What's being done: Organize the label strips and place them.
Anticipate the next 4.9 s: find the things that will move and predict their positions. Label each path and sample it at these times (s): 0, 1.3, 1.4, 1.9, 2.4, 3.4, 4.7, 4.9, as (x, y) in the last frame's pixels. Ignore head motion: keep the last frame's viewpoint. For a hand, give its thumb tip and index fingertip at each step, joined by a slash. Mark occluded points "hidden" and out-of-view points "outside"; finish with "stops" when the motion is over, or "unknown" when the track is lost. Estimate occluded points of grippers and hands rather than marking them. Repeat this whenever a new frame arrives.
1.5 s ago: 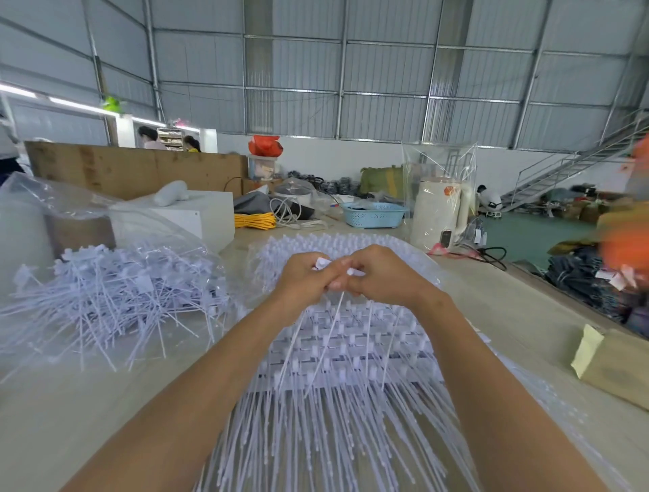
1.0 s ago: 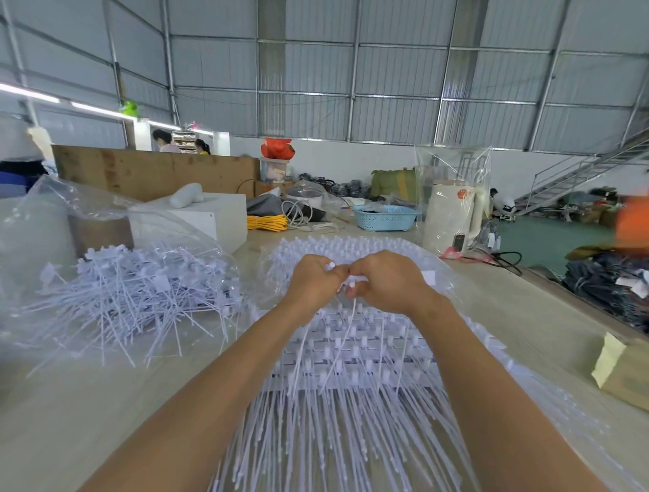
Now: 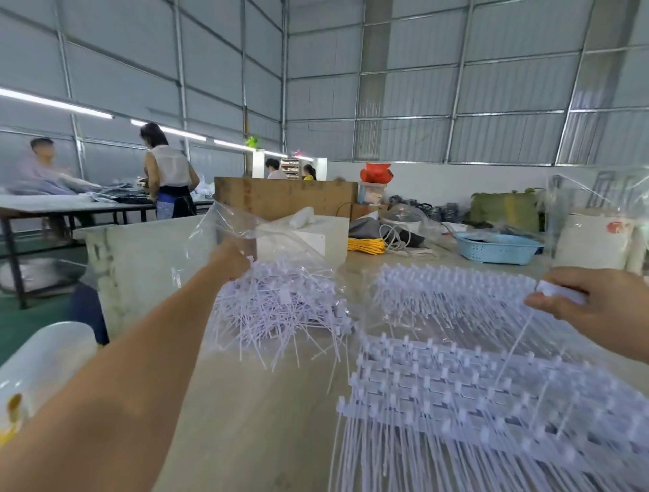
white label strip with strings: (561, 293) (500, 339) (500, 345) (510, 333) (494, 330) (490, 338) (506, 324) (497, 333)
left hand: (240, 265)/(242, 261) (497, 318)/(486, 345) (499, 326)/(487, 351) (459, 316)/(452, 321) (482, 304)/(489, 323) (484, 317)/(472, 337) (505, 265)/(519, 322) (498, 267)/(509, 308)
right hand: (536, 287)/(540, 292) (498, 346)/(511, 358) (496, 350)/(512, 366) (507, 331)/(507, 336) (487, 347)/(489, 307) (487, 340)/(479, 331) (482, 323)/(478, 300) (476, 332)/(470, 318)

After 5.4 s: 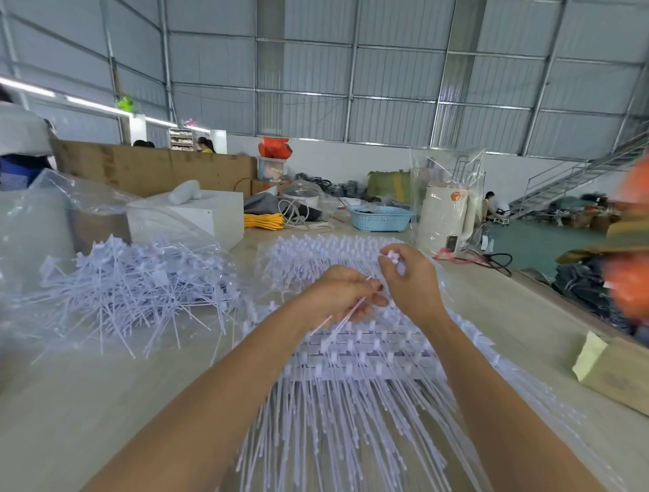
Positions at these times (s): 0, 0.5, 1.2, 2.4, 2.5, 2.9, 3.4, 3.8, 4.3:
stack of white label strips: (355, 352) (355, 352) (355, 352) (355, 352) (355, 352) (355, 352) (355, 352) (347, 335) (336, 334)
clear plastic bag of loose white labels: (132, 281) (132, 281) (123, 273) (117, 275) (125, 280) stops
left hand: (380, 284)/(383, 293) (207, 288)/(204, 301) (187, 268)/(185, 258) (226, 250)/(235, 255) (201, 278)/(191, 273) (193, 276)/(171, 251) (310, 331)/(308, 320) (302, 315)/(288, 315) (299, 344)/(277, 321)
right hand: (382, 254)/(380, 251) (358, 297)/(362, 275) (360, 294)/(359, 274) (364, 303)/(361, 291) (364, 304)/(360, 291) (365, 308)/(357, 298) (366, 318)/(372, 315) (377, 314)/(386, 323) (355, 325)/(364, 298)

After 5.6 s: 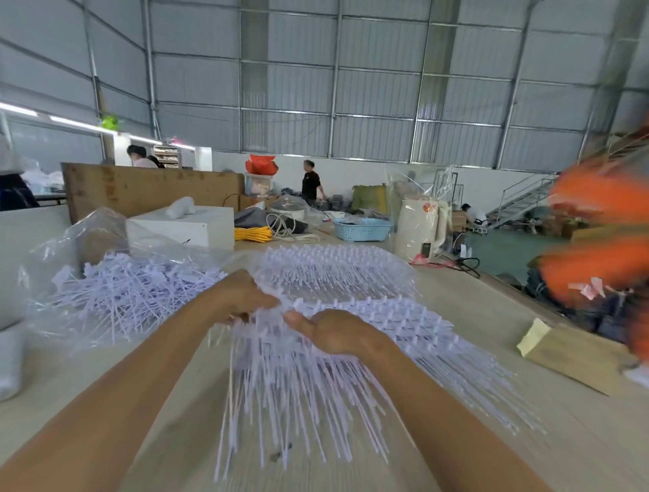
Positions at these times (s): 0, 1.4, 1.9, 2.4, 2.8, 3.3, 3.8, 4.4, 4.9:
stack of white label strips: (330, 330) (388, 133) (345, 264) (342, 315) (330, 315) (326, 311) (336, 316) (330, 304) (330, 304)
long white label strip with strings: hidden hidden hidden hidden hidden (300, 312) (307, 327) (407, 283) (416, 346)
left hand: (279, 299)/(258, 295) (328, 250)/(287, 253) unknown

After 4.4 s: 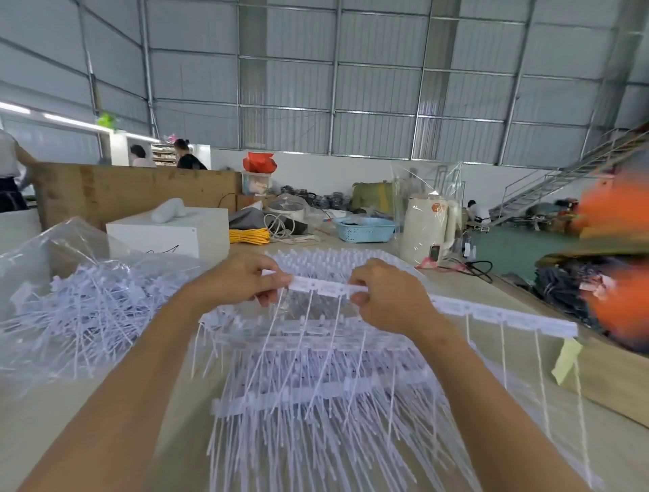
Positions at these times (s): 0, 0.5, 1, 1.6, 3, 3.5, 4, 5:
long white label strip with strings: (426, 302) (436, 376) (436, 379) (429, 373) (433, 376) (425, 356) (433, 360) (433, 349)
left hand: (292, 269)/(282, 291) (315, 303)/(303, 317) (316, 294)/(303, 321) (230, 239)/(223, 260) (327, 293)/(315, 318) (315, 292)/(303, 314) (287, 264)/(290, 282) (338, 291)/(329, 314)
right hand: (351, 289)/(349, 287) (319, 315)/(326, 334) (308, 317)/(316, 338) (292, 307)/(303, 319) (316, 314)/(308, 322) (307, 308)/(311, 314) (310, 307)/(313, 311) (330, 315)/(333, 323)

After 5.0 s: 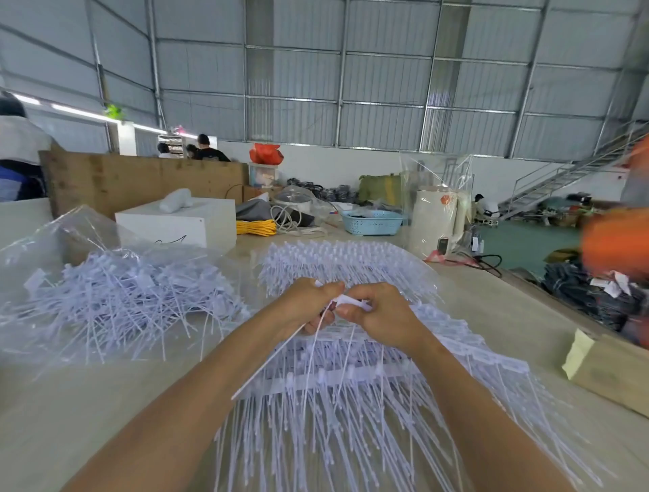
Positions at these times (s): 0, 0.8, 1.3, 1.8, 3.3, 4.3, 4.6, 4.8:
long white label strip with strings: (441, 341) (442, 350) (442, 348) (438, 347) (435, 346) (418, 300) (389, 298) (460, 241)
clear plastic bag of loose white labels: (127, 294) (127, 294) (127, 294) (110, 287) (110, 286) (118, 295) stops
left hand: (345, 282)/(336, 305) (169, 302)/(155, 303) (201, 292)/(203, 295) (244, 263)/(256, 228) (203, 289)/(202, 270) (323, 288)/(327, 296) (327, 275)/(328, 286) (320, 281)/(333, 323)
right hand: (337, 306)/(340, 314) (339, 313)/(361, 327) (337, 313)/(361, 326) (336, 314)/(356, 328) (327, 313)/(337, 323) (372, 307)/(389, 302) (384, 312)/(374, 307) (444, 237)/(422, 230)

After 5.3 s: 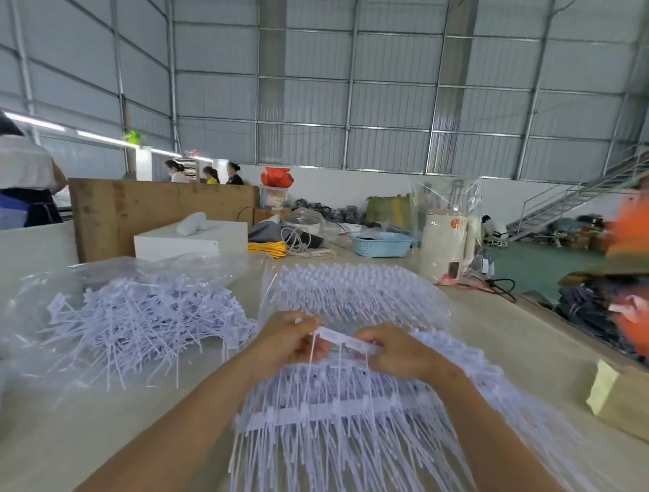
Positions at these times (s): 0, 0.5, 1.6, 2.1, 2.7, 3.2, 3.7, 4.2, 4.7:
long white label strip with strings: (375, 348) (382, 361) (396, 352) (379, 347) (397, 325) (360, 330) (366, 336) (358, 338) (373, 342)
small bunch of white string labels: hidden hidden hidden hidden hidden hidden hidden (308, 348) (205, 314)
left hand: (320, 312)/(326, 331) (333, 325)/(333, 345) (352, 323)/(353, 332) (348, 315)/(341, 335) (266, 280)/(276, 293) (334, 287)/(367, 338) (355, 315)/(350, 333) (349, 335)/(348, 346) (235, 304)/(230, 306)
right hand: (365, 359)/(359, 359) (331, 346)/(341, 358) (332, 346)/(344, 314) (341, 339)/(345, 352) (368, 315)/(371, 332) (345, 333)/(342, 321) (349, 338)/(359, 350) (341, 347)/(343, 351) (354, 347)/(370, 360)

